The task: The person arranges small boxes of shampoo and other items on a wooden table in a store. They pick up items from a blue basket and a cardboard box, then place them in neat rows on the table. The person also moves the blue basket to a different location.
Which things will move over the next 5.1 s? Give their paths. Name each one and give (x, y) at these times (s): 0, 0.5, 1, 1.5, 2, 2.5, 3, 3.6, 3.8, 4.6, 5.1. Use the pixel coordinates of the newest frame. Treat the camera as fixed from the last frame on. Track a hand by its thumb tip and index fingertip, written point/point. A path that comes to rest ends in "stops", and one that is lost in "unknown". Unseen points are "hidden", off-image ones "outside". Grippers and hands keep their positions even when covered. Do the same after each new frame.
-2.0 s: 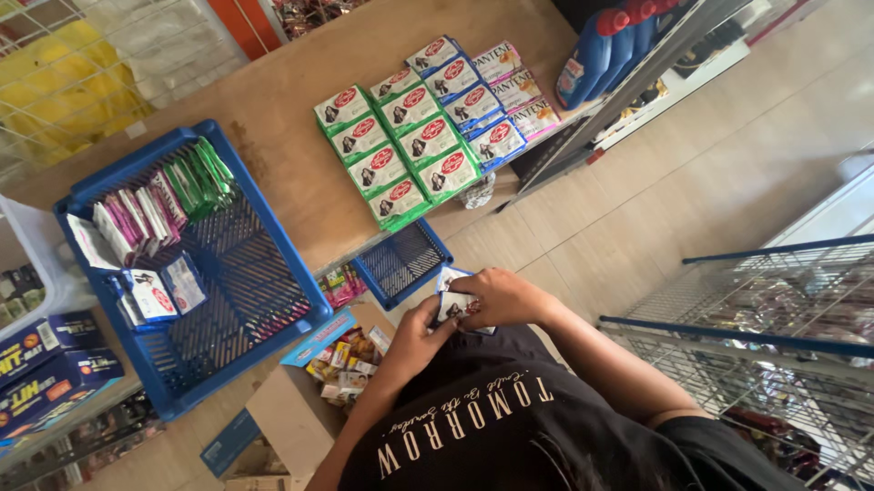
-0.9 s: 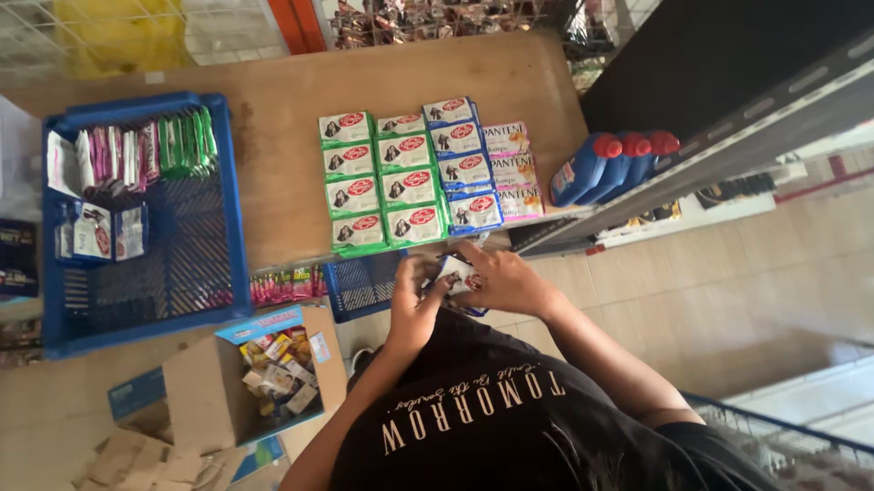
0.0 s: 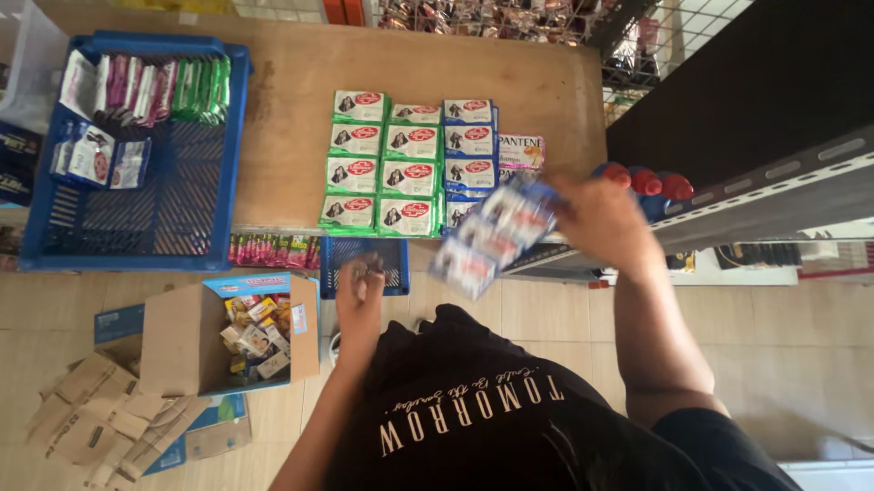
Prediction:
blue Lifebuoy sachet strip: (494, 235) (476, 155) (450, 153) stops
blue Lifebuoy sachet strip: (100, 157) (100, 157) (100, 157) (100, 157) (100, 157) (100, 157) (100, 157) (168, 194) (243, 250) (267, 265) (289, 321)
left hand: (380, 274)/(372, 262) (390, 289)/(389, 277) (407, 288)/(408, 278) (405, 293)/(403, 283) (371, 295)/(368, 280) (263, 273)/(235, 242) (99, 161)/(55, 135) (156, 214)/(142, 200) (225, 261)/(226, 245) (225, 272)/(227, 251) (283, 335)/(289, 295)
right hand: (550, 204)/(542, 177) (480, 210)/(459, 183) (456, 233)/(461, 195) (457, 195)/(459, 163) (403, 236)/(407, 195) (300, 284)/(282, 237) (280, 285)/(275, 242) (244, 278)/(267, 229) (248, 278)/(275, 235) (320, 280)/(319, 263) (304, 311)/(298, 300)

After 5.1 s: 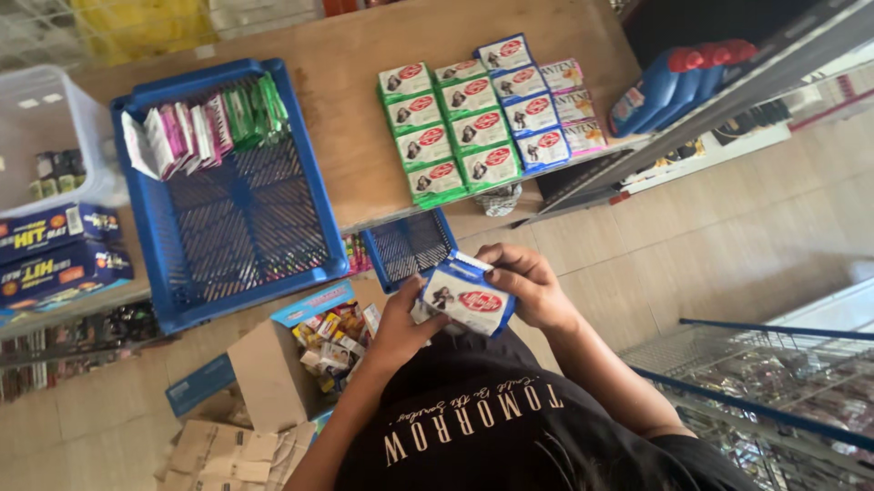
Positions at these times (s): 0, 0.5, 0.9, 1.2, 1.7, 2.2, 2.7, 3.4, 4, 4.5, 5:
blue Lifebuoy sachet strip: (467, 296) (488, 274) (488, 271) (491, 273) (533, 276) (651, 274) (703, 262) (719, 243) (661, 246) (609, 224) outside
left hand: (451, 317)/(438, 279) (456, 310)/(454, 302) (458, 305)/(455, 296) (456, 304)/(453, 289) (489, 301)/(489, 282) (590, 280)/(589, 273) (645, 260)/(641, 257) (641, 254)/(639, 245) (597, 240)/(602, 231) (559, 232)/(552, 214) (480, 259)/(484, 244)
right hand: (493, 275)/(482, 268) (526, 229)/(521, 218) (526, 231)/(521, 217) (528, 233)/(524, 217) (571, 244)/(568, 226) (679, 264)/(678, 248) (717, 253)/(710, 247) (748, 257)/(726, 238) (653, 273)/(639, 258) (604, 231)/(597, 203) (627, 4)/outside

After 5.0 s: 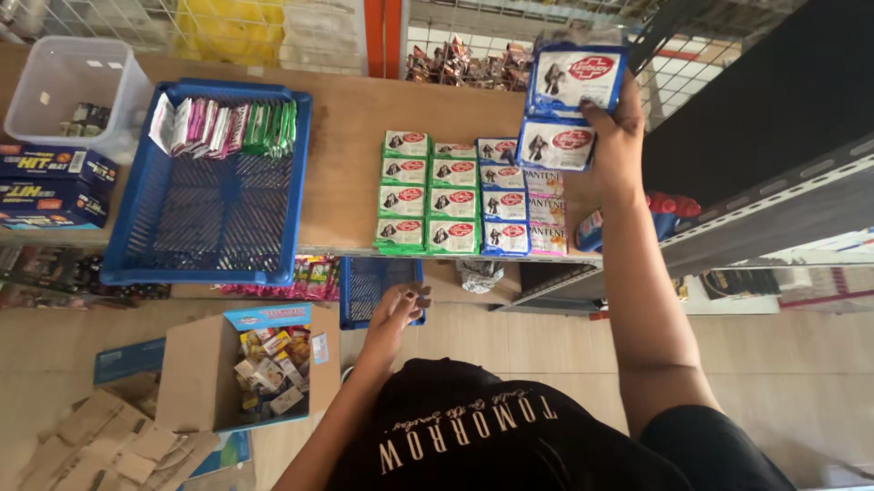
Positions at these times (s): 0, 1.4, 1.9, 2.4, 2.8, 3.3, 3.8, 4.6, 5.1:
blue Lifebuoy sachet strip: (571, 102) (491, 195) stops
green Lifebuoy sachet strip: (277, 128) (277, 128) (277, 128) (277, 128) (277, 128) (277, 128) (265, 183) (253, 288) (278, 294)
large blue plastic basket: (212, 184) (212, 184) (222, 196) (222, 207) (232, 225) (210, 241) (197, 243) (191, 215) (191, 215)
left hand: (410, 298)/(421, 287) (357, 297)/(354, 284) (270, 297)/(247, 266) (273, 304)/(255, 280) (280, 326)/(261, 302) (279, 340)/(247, 317) (272, 339)/(245, 316) (235, 306)/(272, 281) (280, 309)/(298, 288)
right hand: (586, 118)/(603, 74) (402, 306)/(407, 263) (351, 316)/(350, 274) (350, 318)/(349, 278) (301, 266)/(281, 229) (290, 207)/(271, 168) (282, 206)/(262, 177) (278, 327)/(261, 282) (298, 342)/(336, 265)

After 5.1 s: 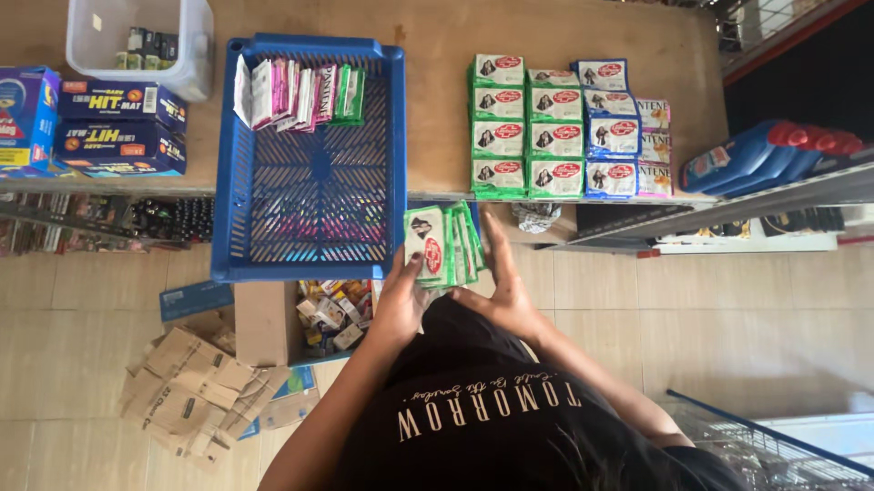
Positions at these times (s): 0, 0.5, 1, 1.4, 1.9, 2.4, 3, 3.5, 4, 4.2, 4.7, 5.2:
green Lifebuoy sachet strip: (440, 245) (448, 253) (478, 268) (488, 274) (473, 254) (461, 269) (463, 274) (472, 270) (531, 65) (513, 110) (513, 119) (501, 121)
left hand: (417, 258)/(425, 234) (434, 275)/(428, 246) (421, 269)/(442, 260) (461, 300)/(460, 268) (450, 283)/(456, 271) (437, 268)/(444, 256) (445, 276)/(447, 268) (429, 266)/(429, 251) (419, 268)/(427, 259) (417, 268)/(424, 258) (431, 267)/(438, 259) (425, 271)/(432, 263)
right hand: (451, 294)/(487, 212) (468, 271)/(472, 224) (509, 248)/(499, 236) (516, 227)/(511, 219) (512, 222)/(507, 203) (477, 268)/(466, 257) (476, 279)/(499, 238) (479, 257)/(487, 229) (541, 130)/(515, 102) (513, 177)/(502, 145) (490, 202)/(506, 161) (475, 169)/(497, 129)

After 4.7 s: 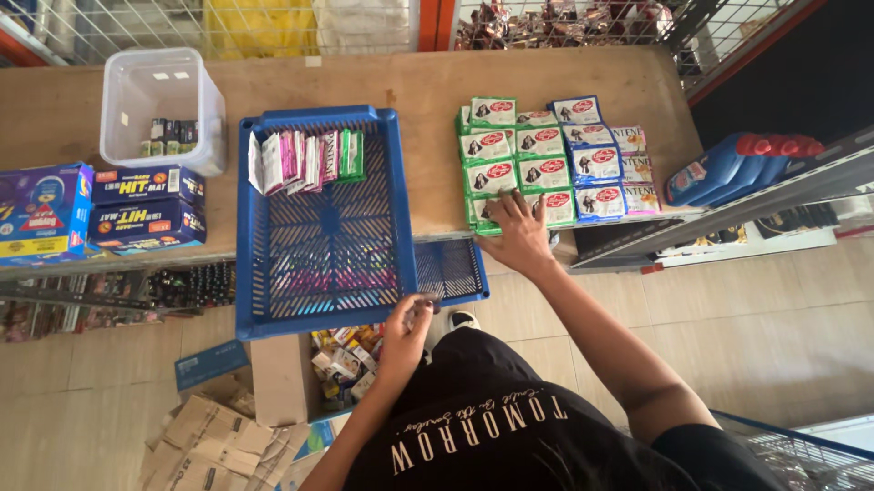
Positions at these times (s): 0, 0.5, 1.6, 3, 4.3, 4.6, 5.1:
green Lifebuoy sachet strip: (351, 154) (351, 154) (342, 141) (679, 251) (780, 265) (744, 260) (699, 249)
left hand: (431, 308)/(437, 299) (425, 312)/(431, 303) (353, 170)/(353, 156) (602, 228)/(614, 236) (666, 270)/(659, 253) (676, 284)/(654, 255) (644, 268)/(636, 258)
right hand: (480, 239)/(490, 200) (463, 210)/(478, 172) (499, 298)/(507, 262) (626, 260)/(627, 235) (766, 268)/(754, 247) (726, 260)/(708, 261) (676, 265)/(663, 246)

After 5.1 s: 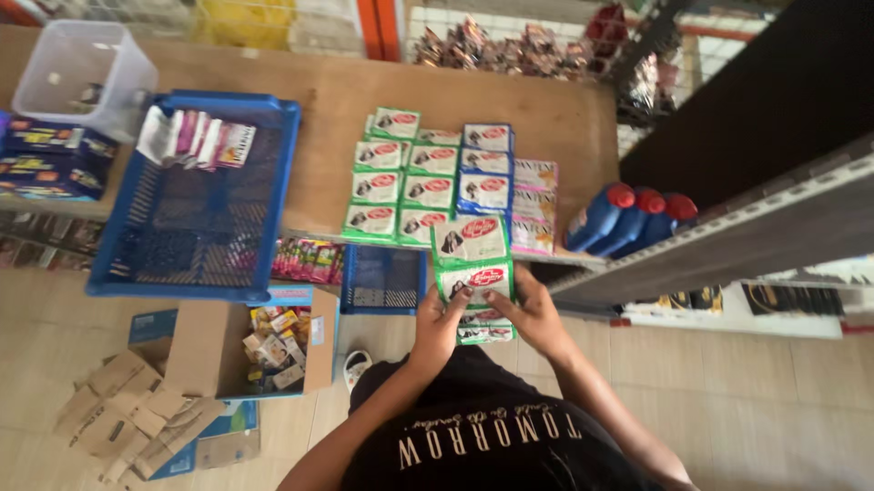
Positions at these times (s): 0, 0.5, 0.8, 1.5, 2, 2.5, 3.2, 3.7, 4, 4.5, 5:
green Lifebuoy sachet strip: (472, 274) (481, 268) (452, 316) (456, 301) (430, 297) (397, 152) (355, 171) (369, 192) (366, 190) (369, 182) (332, 183)
large blue plastic basket: (201, 194) (201, 194) (201, 194) (201, 194) (201, 194) (201, 194) (201, 194) (196, 223) (201, 223) (197, 219) (173, 218)
left hand: (467, 293)/(470, 283) (438, 292)/(456, 295) (413, 284)/(452, 283) (454, 307)/(446, 278) (427, 304)/(417, 278) (318, 297)/(326, 282) (287, 282)/(293, 270) (269, 281)/(275, 269) (257, 281)/(265, 269) (264, 280)/(270, 268) (208, 250)/(187, 227)
right hand: (492, 294)/(490, 273) (515, 278)/(503, 265) (478, 306)/(468, 293) (478, 309)/(475, 280) (454, 304)/(459, 263) (414, 152)/(424, 120) (358, 186)/(370, 153) (346, 199)/(353, 171) (346, 195)/(349, 169) (351, 196)/(357, 164) (290, 272)/(281, 230)

